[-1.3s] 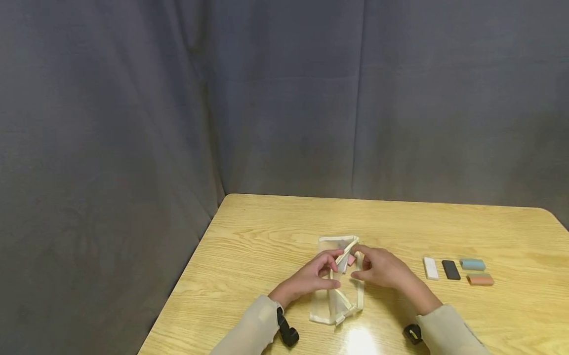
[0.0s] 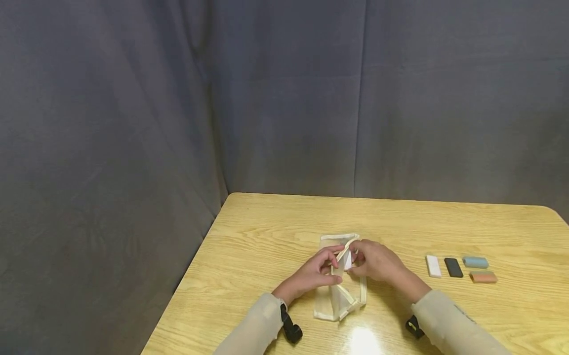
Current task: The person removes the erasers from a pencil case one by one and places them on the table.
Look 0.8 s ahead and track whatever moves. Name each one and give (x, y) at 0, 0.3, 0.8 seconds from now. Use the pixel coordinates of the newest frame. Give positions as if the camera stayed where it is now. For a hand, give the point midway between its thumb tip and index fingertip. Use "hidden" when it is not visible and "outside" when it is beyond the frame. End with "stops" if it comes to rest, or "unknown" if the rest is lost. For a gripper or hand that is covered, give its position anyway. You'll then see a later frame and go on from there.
white eraser: (347, 260) (351, 263) (360, 264)

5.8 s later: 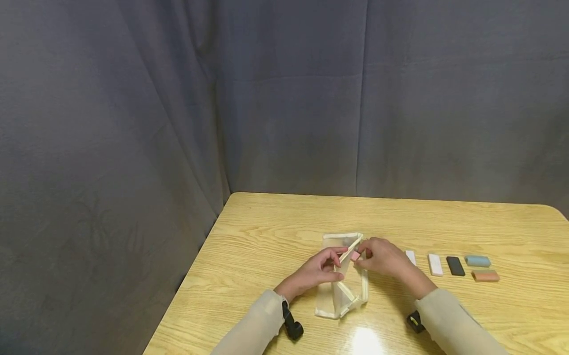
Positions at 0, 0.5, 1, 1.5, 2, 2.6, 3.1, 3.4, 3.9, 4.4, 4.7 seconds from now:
pink eraser: (355, 256) (355, 255) (355, 255) (358, 256) (365, 258) (380, 261) (395, 269) (404, 272) (417, 277) (437, 280) (453, 284)
right hand: (353, 256) (352, 255) (354, 256) (362, 257) (370, 258) (383, 259) (398, 267) (406, 270) (418, 276) (436, 279) (452, 283)

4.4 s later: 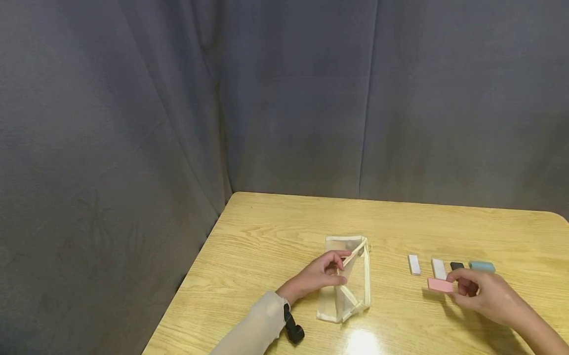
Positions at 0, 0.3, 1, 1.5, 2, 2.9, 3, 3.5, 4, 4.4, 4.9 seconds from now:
pink eraser: (441, 285) (457, 290) (487, 297) (496, 305) stops
right hand: (440, 284) (456, 288) (485, 294) (492, 299) (494, 300) (484, 288) (478, 283) (415, 255) (399, 249) (388, 248) (377, 250)

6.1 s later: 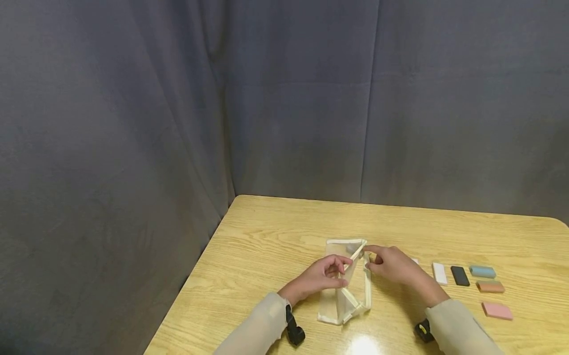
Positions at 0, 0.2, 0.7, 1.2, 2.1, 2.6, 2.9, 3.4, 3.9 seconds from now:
gray eraser: (353, 248) (353, 248) (353, 248) (352, 247) (354, 252) (360, 254) (363, 255) (370, 255) hidden
right hand: (360, 253) (358, 252) (356, 253) (357, 250) (358, 254) (364, 254) (369, 255) (372, 253) unknown

